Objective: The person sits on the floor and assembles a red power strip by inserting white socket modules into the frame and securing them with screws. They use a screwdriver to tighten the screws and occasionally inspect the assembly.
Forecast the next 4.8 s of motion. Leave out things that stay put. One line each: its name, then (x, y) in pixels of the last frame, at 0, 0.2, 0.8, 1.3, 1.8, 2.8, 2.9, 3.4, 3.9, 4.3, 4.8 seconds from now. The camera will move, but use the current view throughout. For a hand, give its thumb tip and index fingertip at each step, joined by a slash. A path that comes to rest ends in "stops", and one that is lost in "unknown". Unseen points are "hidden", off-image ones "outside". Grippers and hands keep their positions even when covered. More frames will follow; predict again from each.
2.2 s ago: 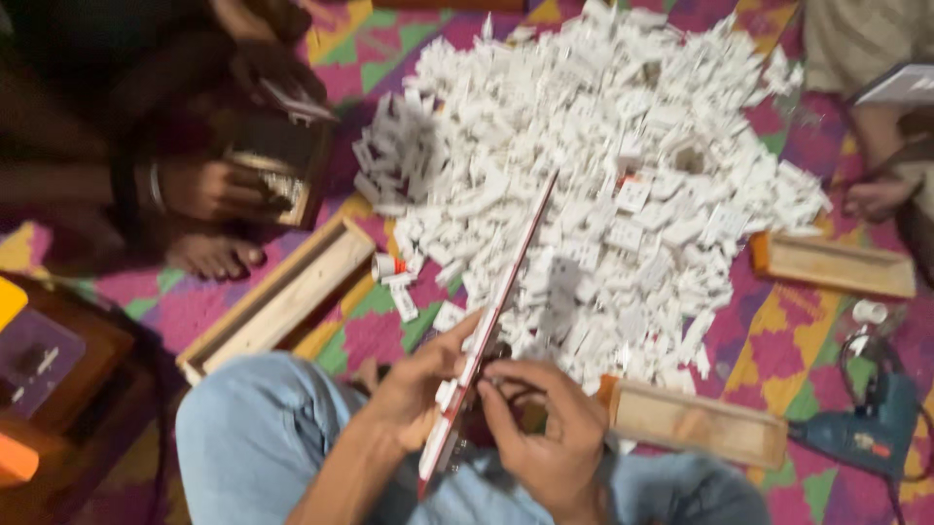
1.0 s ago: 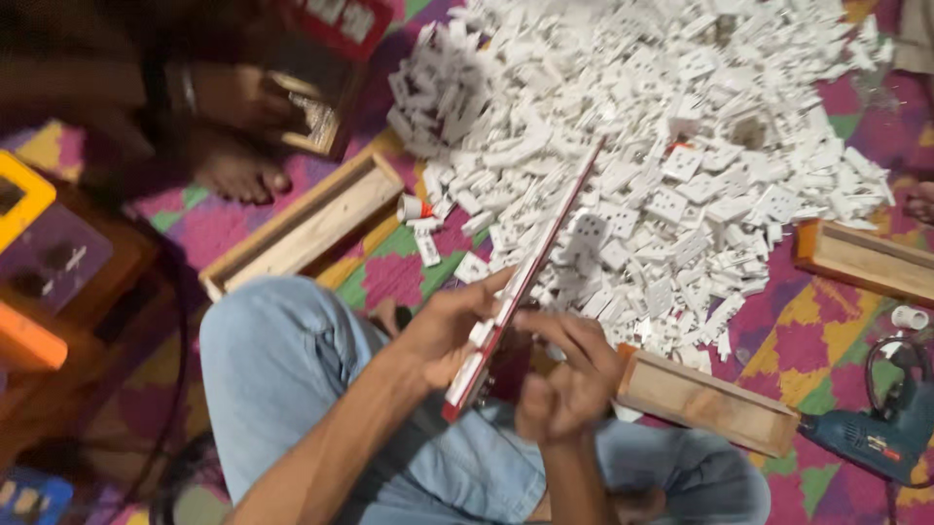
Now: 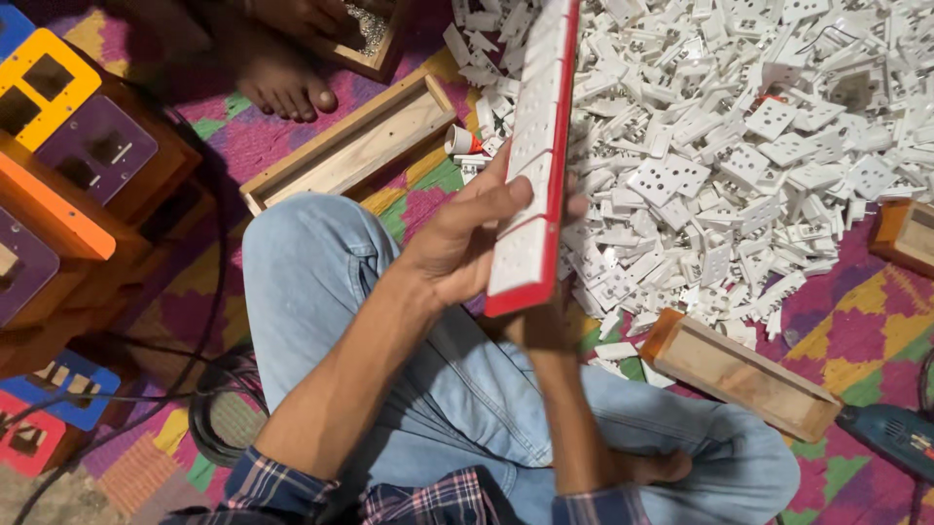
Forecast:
red faceplate with white sockets and switches: (541, 146) (563, 156) (572, 130) (540, 84) (574, 108) (611, 149) (623, 157) (614, 174) (562, 175) (538, 184) (571, 152)
left hand: (523, 197)/(554, 129) (556, 235)/(550, 115) (588, 266)/(540, 122) (570, 239)/(497, 111) (575, 247)/(524, 129) (571, 267)/(556, 154) (569, 271)/(559, 159) (572, 273)/(561, 158) (565, 242)/(530, 133) (518, 223)/(544, 145) (515, 223)/(571, 174)
right hand: (489, 262)/(503, 244) (444, 253)/(477, 218) (437, 256)/(476, 215) (604, 255)/(607, 239) (594, 257)/(599, 239) (589, 263)/(592, 258) (589, 266)/(593, 262) (584, 262)/(612, 270) (545, 307)/(534, 292) (507, 302)/(512, 292) (505, 292)/(509, 280)

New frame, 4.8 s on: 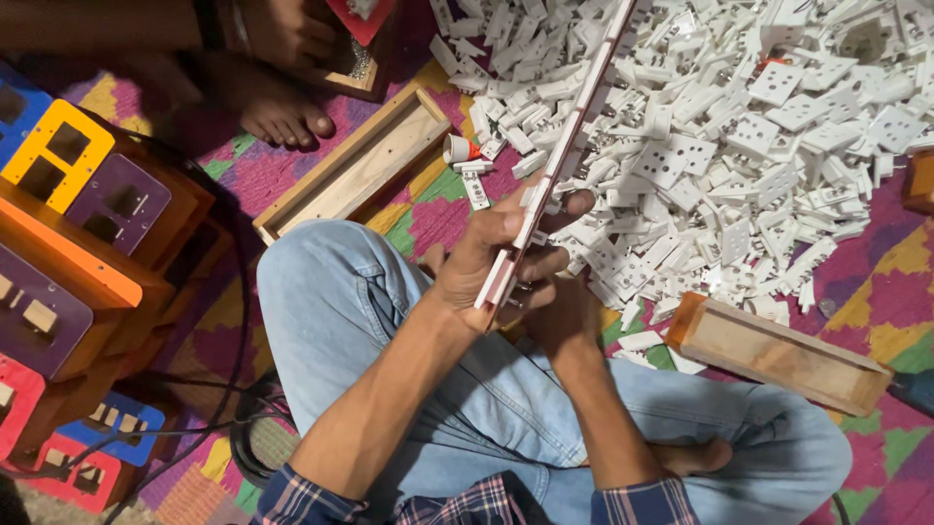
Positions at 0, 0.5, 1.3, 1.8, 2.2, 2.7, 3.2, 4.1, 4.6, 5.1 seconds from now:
red faceplate with white sockets and switches: (565, 146) (625, 170) (675, 196) (654, 185) (645, 174) (650, 179) (633, 174) (628, 170) (606, 175) (612, 169)
left hand: (516, 224)/(569, 167) (553, 238)/(604, 209) (586, 262)/(626, 240) (572, 253)/(611, 226) (568, 242)/(605, 212) (574, 246)/(606, 213) (570, 237)/(600, 231) (560, 236)/(586, 238) (550, 223)/(568, 237) (557, 223)/(579, 238)
right hand: (522, 291)/(525, 278) (622, 286)/(661, 285) (625, 283)/(633, 287) (610, 282)/(614, 266) (596, 274)/(607, 254) (624, 260)/(627, 255) (604, 286)/(601, 259) (604, 268)/(599, 250) (594, 263)/(591, 244) (596, 256)/(596, 242)

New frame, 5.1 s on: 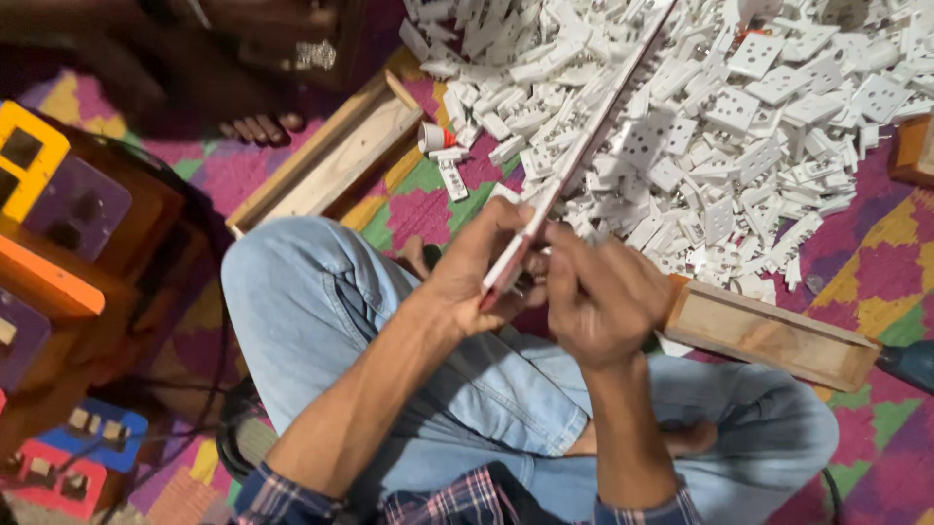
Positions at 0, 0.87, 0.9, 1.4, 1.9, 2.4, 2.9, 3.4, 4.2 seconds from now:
red faceplate with white sockets and switches: (581, 149) (505, 159) (511, 158) (449, 71) (462, 69) (476, 67) (497, 71) (523, 76) (442, 110)
left hand: (527, 208)/(551, 222) (505, 250)/(504, 128) (516, 247)/(501, 121) (549, 218)/(452, 115) (556, 231)/(493, 166) (558, 234)/(489, 166) (559, 235)/(500, 167) (567, 243)/(500, 150) (459, 205)/(472, 146)
right hand: (565, 240)/(564, 225) (425, 248)/(437, 215) (422, 254)/(437, 216) (603, 225)/(612, 210) (594, 240)/(593, 219) (588, 245)/(585, 229) (584, 237)/(586, 221) (580, 235)/(598, 221) (492, 270)/(500, 274)

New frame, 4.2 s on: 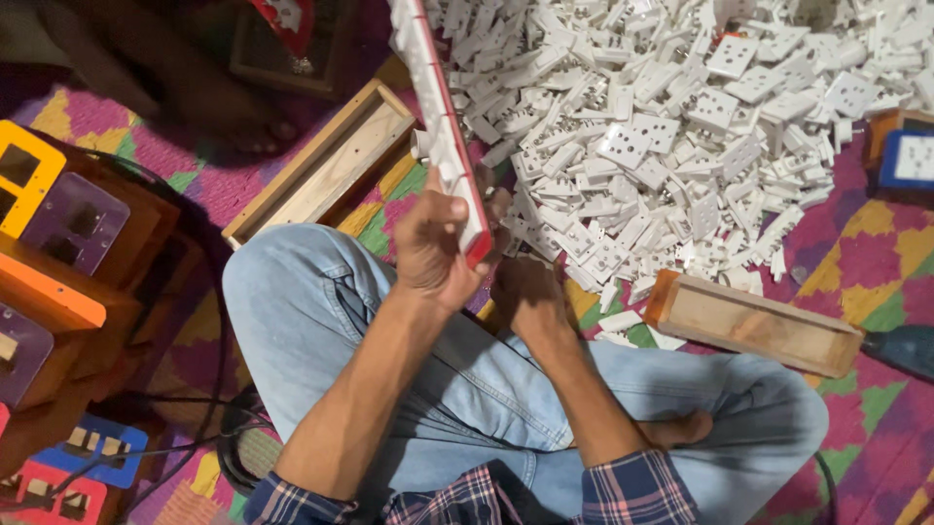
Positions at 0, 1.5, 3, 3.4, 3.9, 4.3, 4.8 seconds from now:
red faceplate with white sockets and switches: (441, 117) (624, 169) (601, 161) (597, 159) (593, 154) (584, 152) (580, 159)
left hand: (459, 206)/(469, 150) (533, 284)/(599, 219) (536, 269)/(591, 215) (536, 269)/(583, 216) (527, 267)/(573, 219) (531, 250)/(574, 211) (531, 255)/(574, 217)
right hand: (490, 270)/(498, 273) (593, 302)/(593, 284) (566, 290)/(578, 269) (592, 286)/(586, 274) (584, 303)/(569, 276) (577, 299)/(563, 273) (580, 280)/(571, 256)

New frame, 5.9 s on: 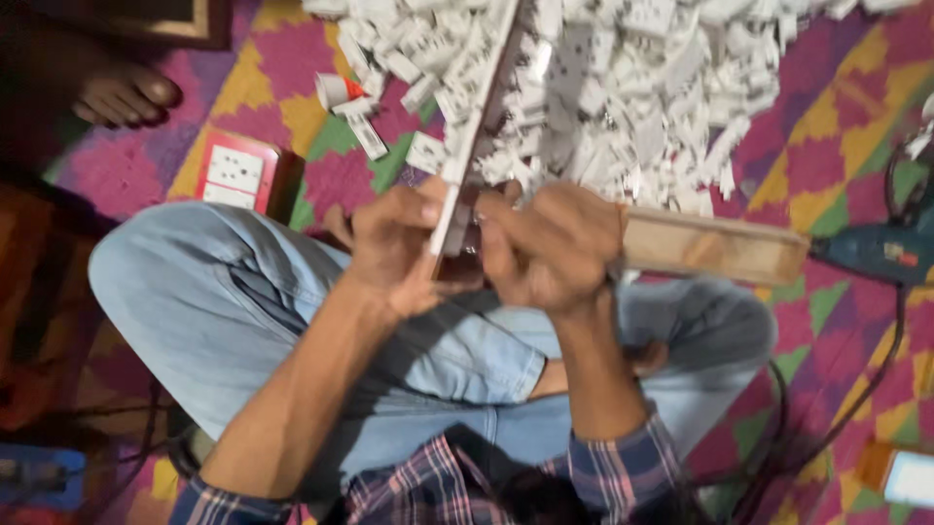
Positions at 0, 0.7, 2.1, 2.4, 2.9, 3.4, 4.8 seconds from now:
red faceplate with white sockets and switches: (476, 128) (491, 143) (682, 250) (765, 242) (791, 266) (754, 256) (533, 285)
long wooden box with orange sides: (708, 245) (708, 245) (708, 245) (708, 245) (857, 304) (795, 289) (515, 354)
left hand: (437, 205)/(500, 173) (434, 211)/(507, 200) (550, 230)/(554, 212) (635, 223)/(630, 171) (692, 280)/(675, 197) (632, 281)/(658, 202) (496, 323)/(478, 241)
right hand: (493, 225)/(486, 212) (497, 242)/(481, 220) (792, 229)/(791, 219) (863, 260)/(855, 249) (859, 272)/(878, 265) (798, 223)/(834, 216) unknown

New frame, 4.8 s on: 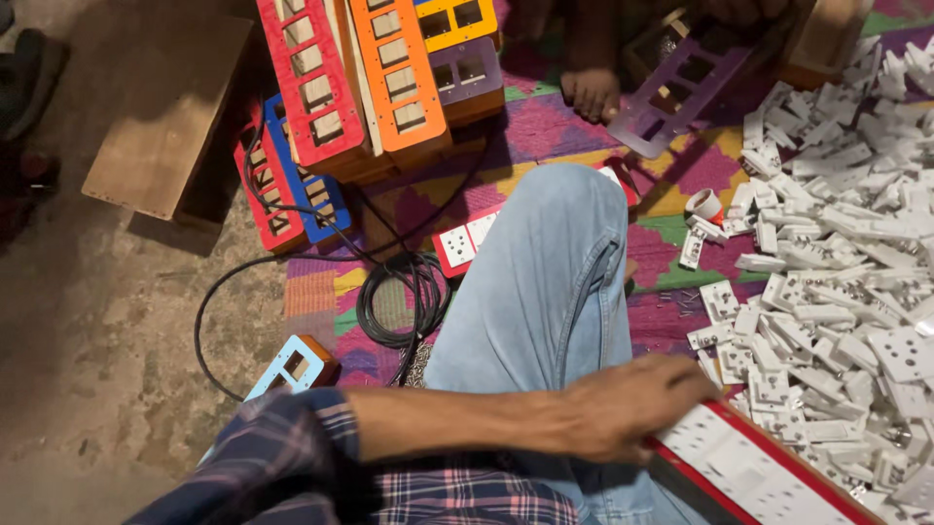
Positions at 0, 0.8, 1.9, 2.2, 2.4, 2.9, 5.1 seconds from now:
red faceplate with white sockets and switches: (759, 470) (659, 465) outside outside outside outside hidden
long wooden box with orange sides: (737, 493) (676, 433) outside outside outside outside hidden
left hand: (651, 458)/(718, 394) (475, 241)/(477, 196) outside outside outside outside (149, 295)/(120, 263)

